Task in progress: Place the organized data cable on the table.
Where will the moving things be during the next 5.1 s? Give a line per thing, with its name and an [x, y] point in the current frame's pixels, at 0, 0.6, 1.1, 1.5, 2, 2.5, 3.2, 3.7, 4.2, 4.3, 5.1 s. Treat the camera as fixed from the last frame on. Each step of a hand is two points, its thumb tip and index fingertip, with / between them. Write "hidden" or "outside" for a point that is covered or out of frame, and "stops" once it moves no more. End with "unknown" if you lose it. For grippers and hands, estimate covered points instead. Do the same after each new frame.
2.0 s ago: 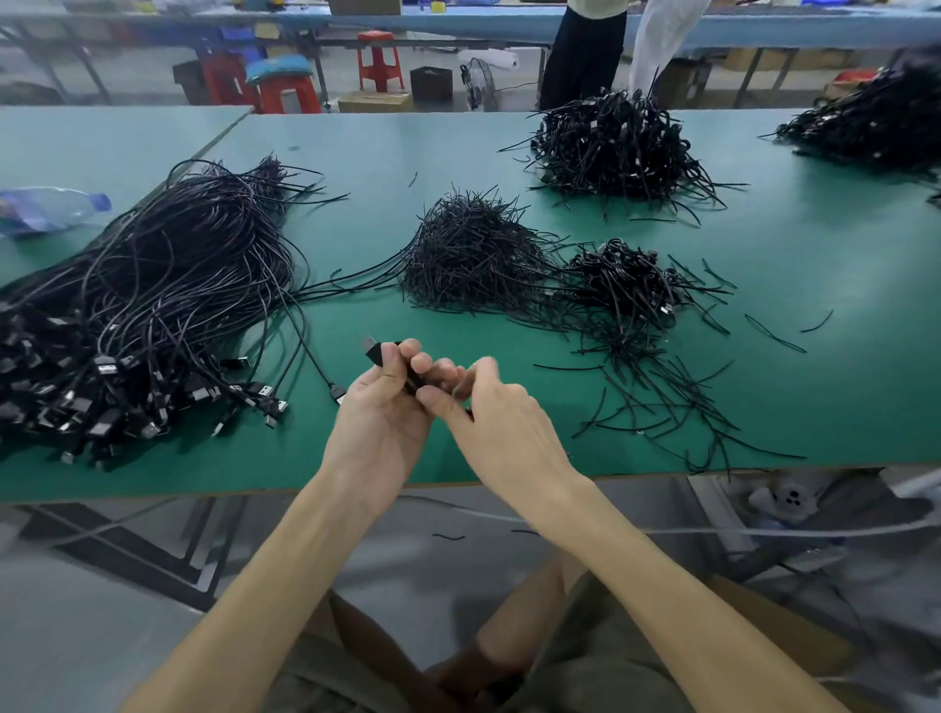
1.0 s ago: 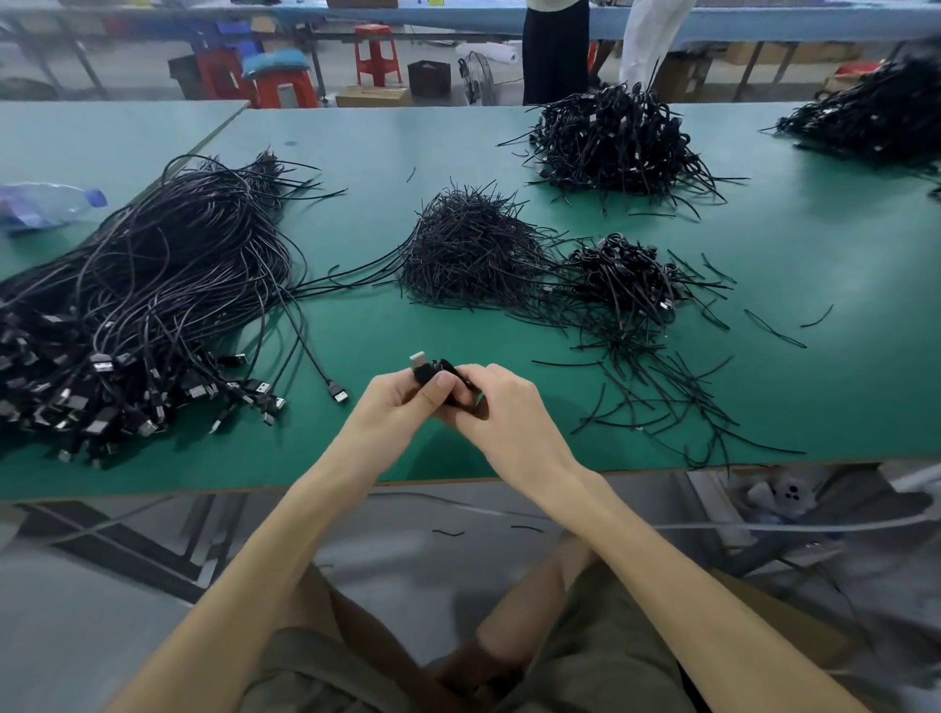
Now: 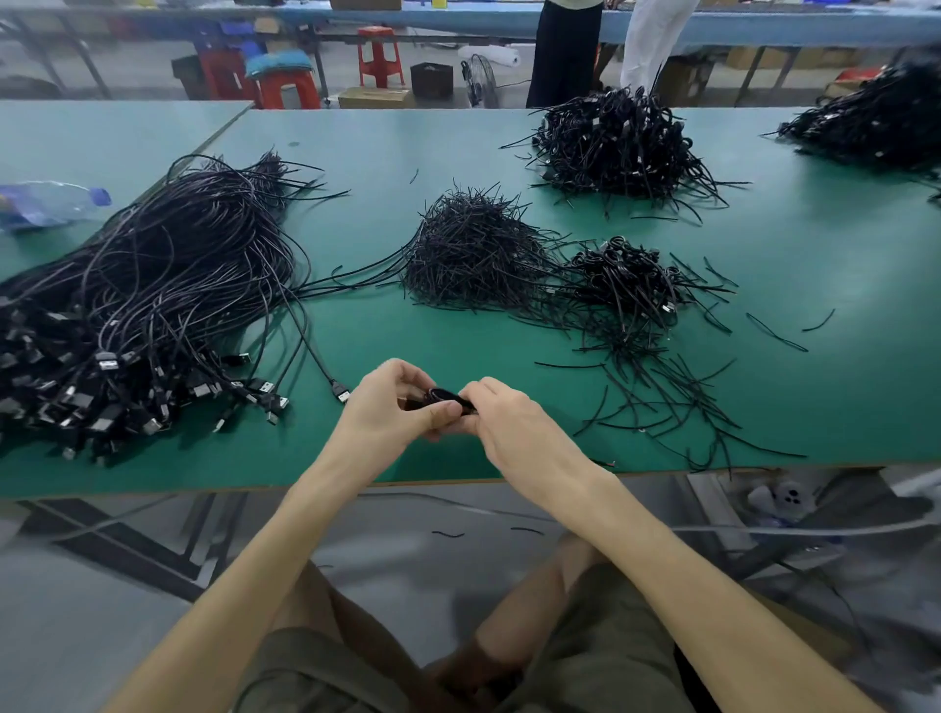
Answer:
black USB data cable: [444, 398] [471, 399] [429, 344] [434, 347] [452, 355] [446, 368] [434, 370] [434, 369] [434, 370] [434, 370] [435, 380]
black twist tie: [568, 366] [568, 366] [557, 365] [500, 353] [436, 357] [433, 377] [426, 380] [428, 380] stops
left hand: [454, 405]/[428, 392] [466, 394]/[433, 421] [414, 352]/[422, 379] [418, 353]/[426, 383] [438, 358]/[433, 396] [432, 362]/[422, 400] [423, 362]/[409, 399] [421, 361]/[411, 400] [420, 364]/[412, 400] [422, 363]/[409, 400] [421, 372]/[403, 406]
right hand: [466, 413]/[466, 416] [474, 404]/[468, 399] [565, 361]/[574, 360] [513, 356]/[513, 358] [445, 365]/[468, 372] [428, 394]/[434, 349] [429, 395]/[433, 378] [436, 394]/[434, 391] stops

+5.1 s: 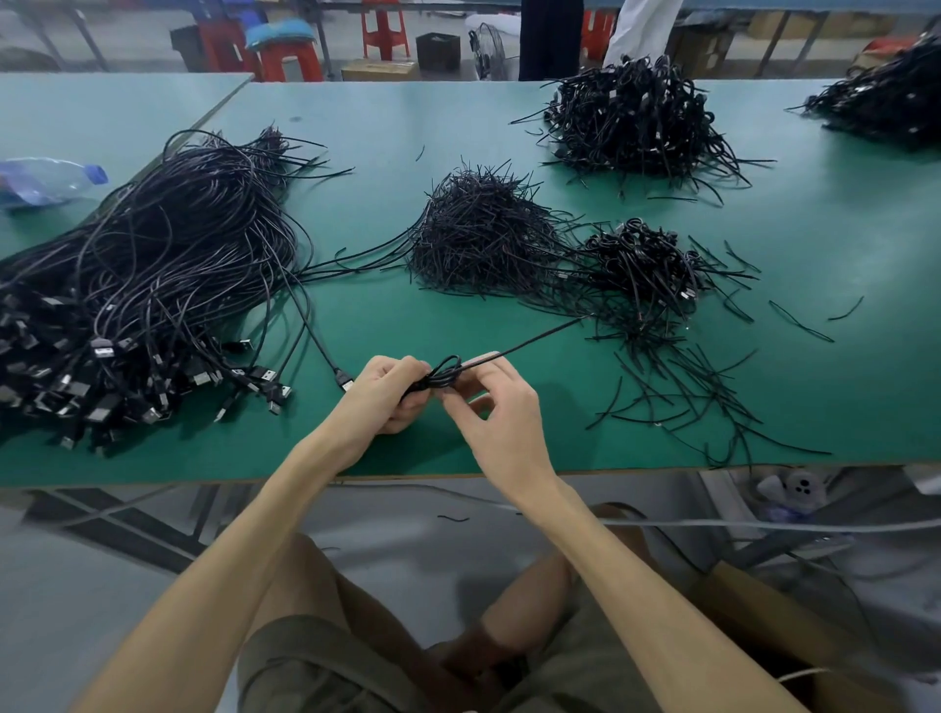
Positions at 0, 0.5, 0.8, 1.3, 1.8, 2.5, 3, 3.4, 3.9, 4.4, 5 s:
black USB data cable: [441, 373] [449, 374] [461, 365] [449, 380] [450, 385] [454, 377] [458, 361] [450, 374] [452, 365] [453, 375] [502, 345]
black twist tie: [437, 384] [443, 384] [455, 377] [458, 382] [459, 382] [460, 376] [459, 375] [459, 375] hidden hidden hidden
left hand: [426, 365]/[408, 402] [431, 363]/[416, 407] [442, 357]/[441, 388] [418, 397]/[466, 345] [429, 375]/[474, 347] [458, 336]/[459, 338] [450, 363]/[443, 372] [439, 351]/[446, 337] [454, 383]/[455, 374] [474, 343]/[436, 363] [423, 354]/[445, 345]
right hand: [443, 389]/[444, 383] [448, 391]/[452, 398] [460, 376]/[470, 391] [464, 381]/[473, 393] [456, 381]/[466, 394] [465, 382]/[470, 394] [462, 383]/[468, 394] [466, 383]/[471, 395] [455, 386]/[465, 398] [464, 388]/[469, 399] [495, 346]/[504, 343]

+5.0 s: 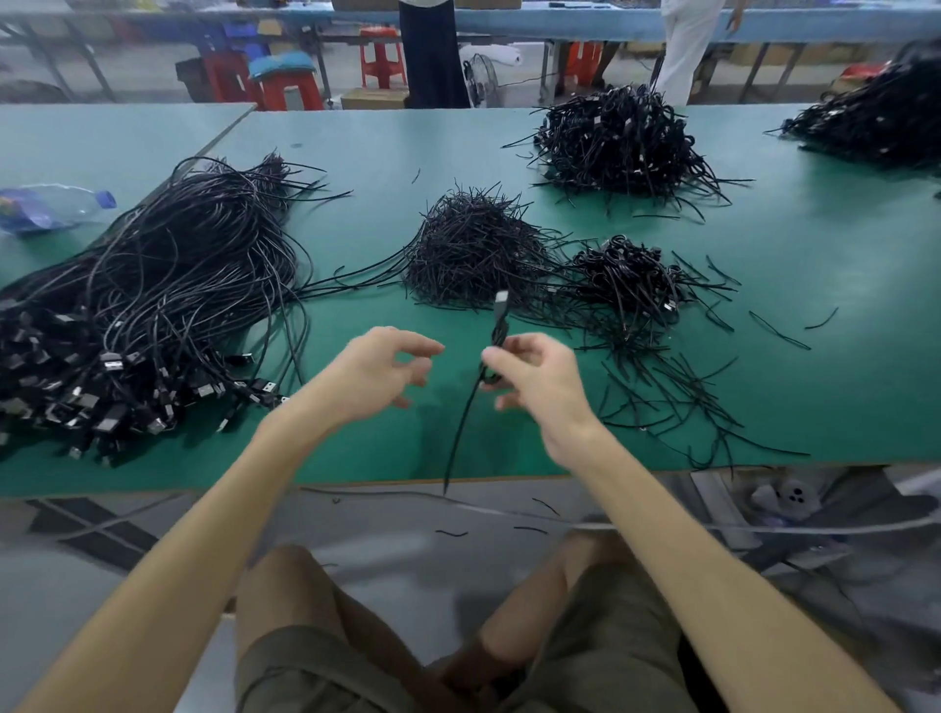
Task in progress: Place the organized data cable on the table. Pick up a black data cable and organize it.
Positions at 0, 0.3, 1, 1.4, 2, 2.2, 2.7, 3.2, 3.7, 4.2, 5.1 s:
black USB data cable: [494, 353] [620, 224] hidden hidden hidden hidden hidden hidden hidden hidden hidden
black USB data cable: hidden hidden [293, 310] [369, 347] [378, 376] [454, 383] [473, 374] [442, 370] [464, 415] [399, 369] [423, 363]
left hand: [419, 362]/[440, 353] [316, 377]/[274, 379] [298, 355]/[292, 354] [411, 387]/[391, 407] [484, 348]/[510, 388] [434, 304]/[449, 359] [441, 380]/[442, 414] [450, 383]/[479, 388] [446, 415]/[443, 450] [376, 326]/[416, 310] [412, 331]/[453, 320]
right hand: [487, 353]/[496, 350] [604, 240]/[646, 227] [487, 375]/[478, 350] [446, 408]/[432, 357] [460, 418]/[452, 401] [439, 395]/[440, 429] [500, 338]/[522, 405] [464, 364]/[479, 426] [451, 393]/[502, 429] [430, 404]/[436, 436] [440, 366]/[442, 398]

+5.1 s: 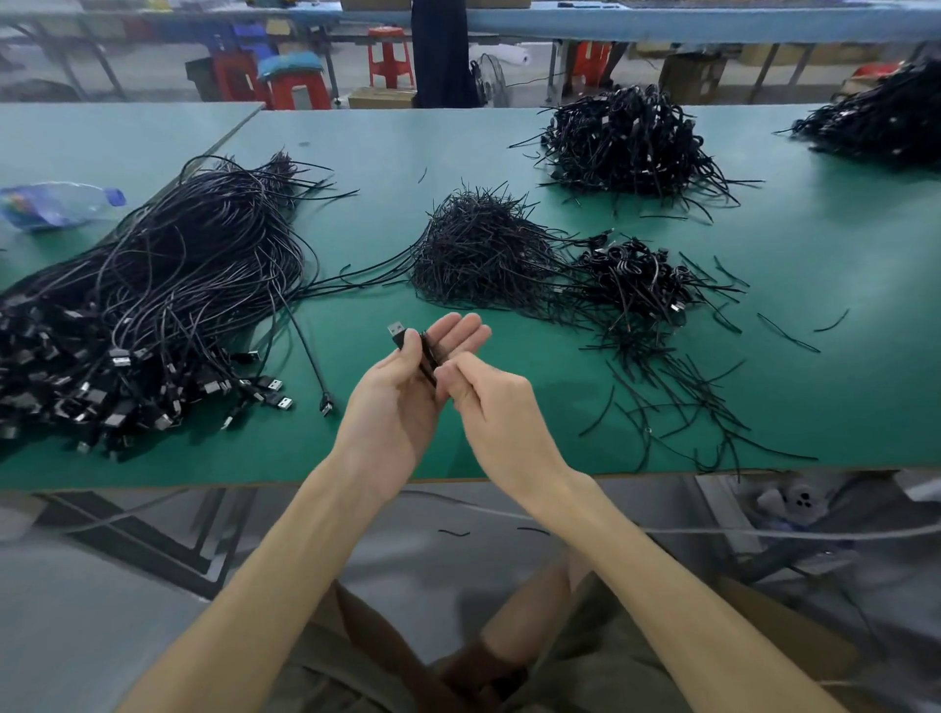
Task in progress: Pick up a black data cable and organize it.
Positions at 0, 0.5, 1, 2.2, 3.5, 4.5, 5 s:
black USB data cable: [428, 363] [437, 353] [457, 385] [467, 398] [415, 332] [425, 339] [428, 339]
black twist tie: hidden hidden hidden hidden [571, 330] [498, 304] [430, 347]
left hand: [417, 331]/[459, 320] [410, 323]/[420, 341] [449, 361]/[465, 382] [471, 406]/[466, 398] [403, 336]/[416, 372] [414, 341]/[418, 379] [416, 337]/[421, 377]
right hand: [445, 367]/[447, 399] [427, 395]/[446, 378] [455, 404]/[442, 380] [509, 404]/[484, 407] [580, 331]/[577, 336] [519, 309]/[512, 307] [466, 350]/[461, 352]

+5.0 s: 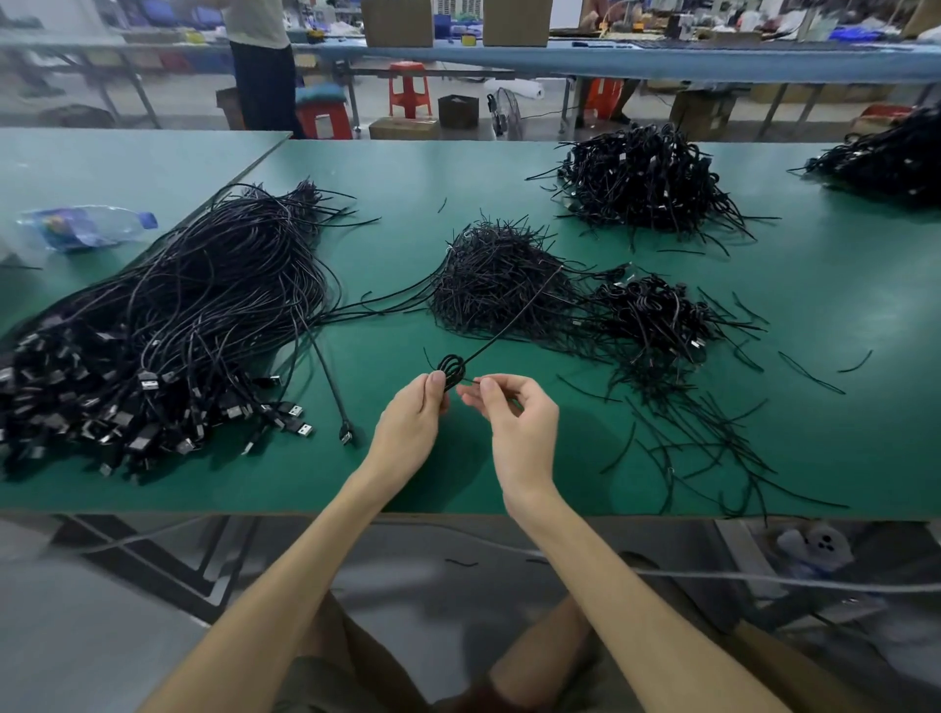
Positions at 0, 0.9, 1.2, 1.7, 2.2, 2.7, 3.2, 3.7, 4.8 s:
black USB data cable: [450, 370] [487, 411] [482, 406] [484, 397] [490, 419] [498, 386] [491, 415] [471, 427] [514, 384]
black twist tie: [453, 379] [473, 419] [474, 418] [491, 408] [500, 412] hidden hidden hidden hidden
left hand: [438, 369]/[442, 409] [473, 400]/[464, 440] [474, 390]/[458, 437] [481, 386]/[482, 440] [456, 426]/[523, 372] [504, 393]/[473, 394] [474, 424]/[502, 389] [479, 389]/[453, 389] [475, 422]/[482, 403]
right hand: [489, 384]/[483, 386] [458, 437]/[457, 385] [475, 428]/[481, 411] [499, 407]/[494, 419] [504, 413]/[497, 417] [494, 415]/[489, 426] [493, 428]/[491, 434] [483, 426]/[481, 430] [497, 401]/[490, 414]

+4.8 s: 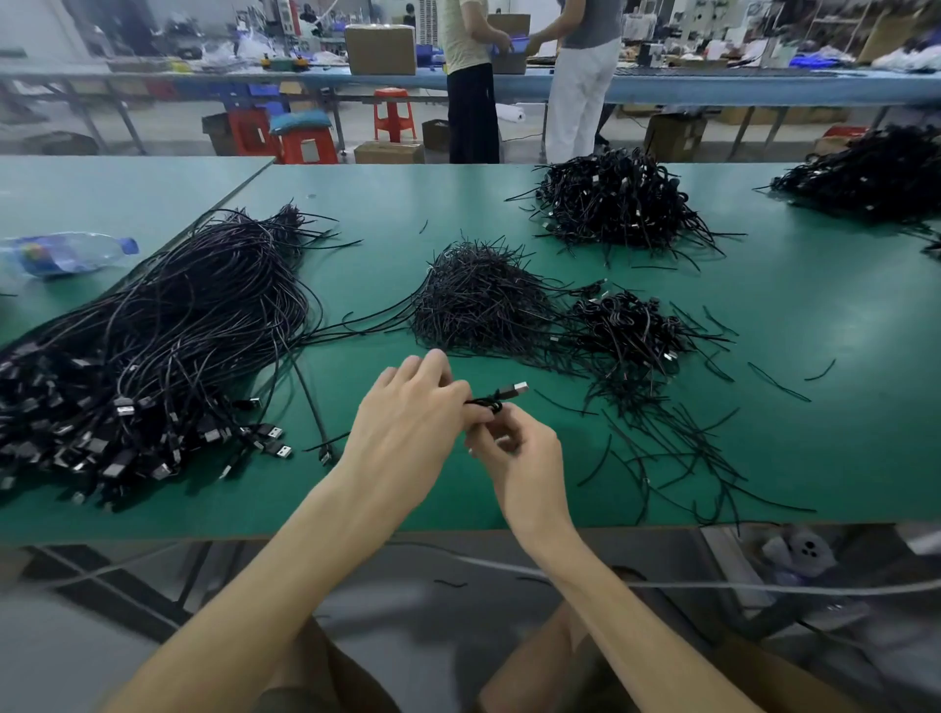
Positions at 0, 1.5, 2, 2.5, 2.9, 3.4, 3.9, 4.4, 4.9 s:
black USB data cable: [306, 393] [315, 374] [383, 385] [375, 409] [477, 389] [435, 443] [434, 449] [431, 434] [405, 430]
left hand: [453, 440]/[459, 421] [338, 436]/[328, 441] [504, 428]/[502, 429] [471, 377]/[514, 423] [464, 458]/[459, 470] [369, 350]/[408, 378] [428, 394]/[475, 401] [464, 437]/[481, 468] [388, 386]/[407, 385]
right hand: [473, 418]/[467, 432] [618, 339]/[623, 294] [474, 425]/[458, 425] [447, 458]/[428, 460] [479, 420]/[489, 455] [450, 448]/[465, 493] [445, 415]/[454, 465] [444, 395]/[472, 432] [426, 435]/[445, 472]

